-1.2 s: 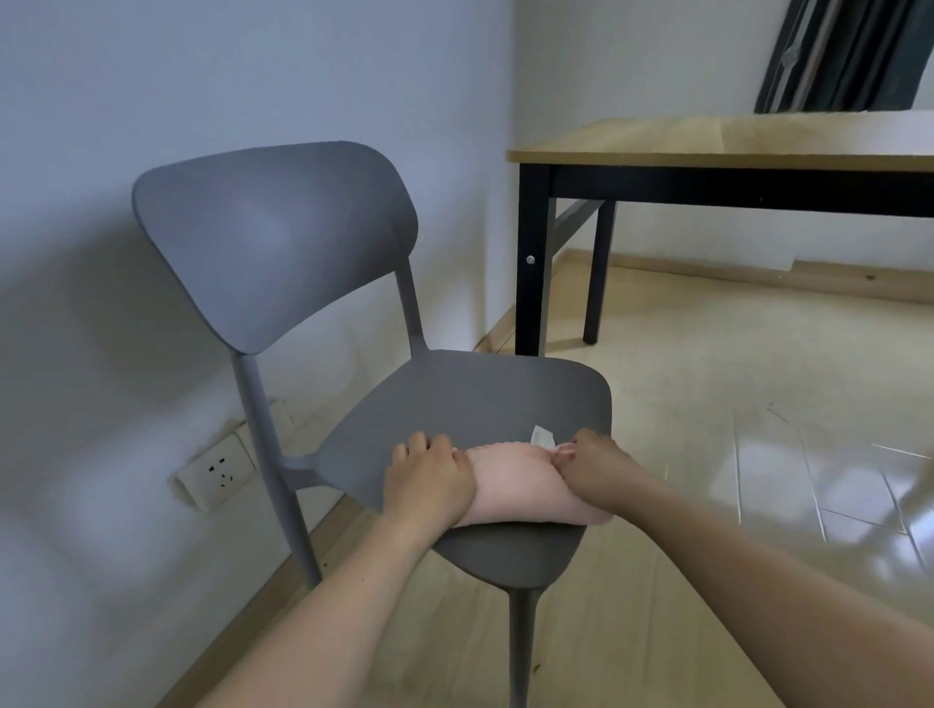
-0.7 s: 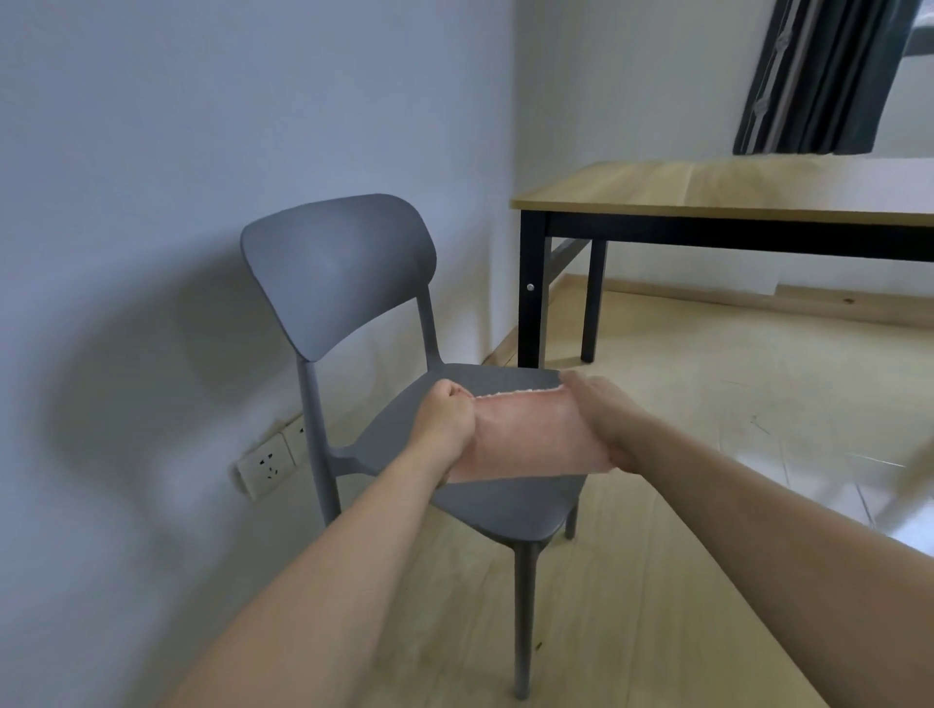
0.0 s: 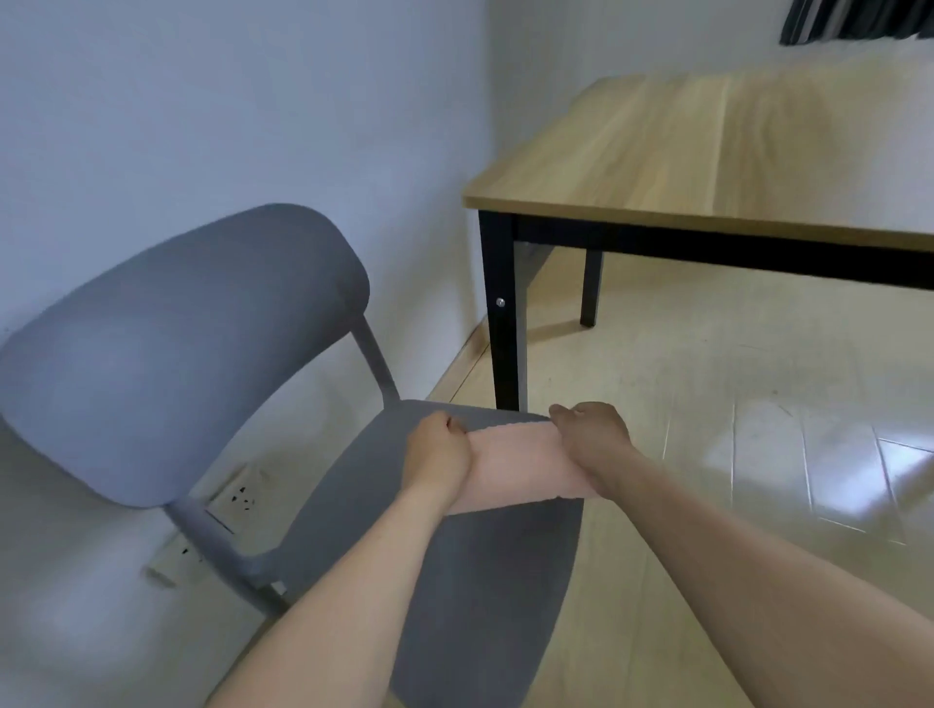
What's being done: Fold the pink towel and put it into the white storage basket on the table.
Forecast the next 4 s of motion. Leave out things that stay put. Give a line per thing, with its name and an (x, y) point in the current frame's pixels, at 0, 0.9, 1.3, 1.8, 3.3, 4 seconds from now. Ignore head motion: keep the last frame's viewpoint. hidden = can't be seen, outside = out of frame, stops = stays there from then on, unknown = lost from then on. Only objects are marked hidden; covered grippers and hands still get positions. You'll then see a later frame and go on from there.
pink towel: (517, 466) hidden hidden hidden outside outside

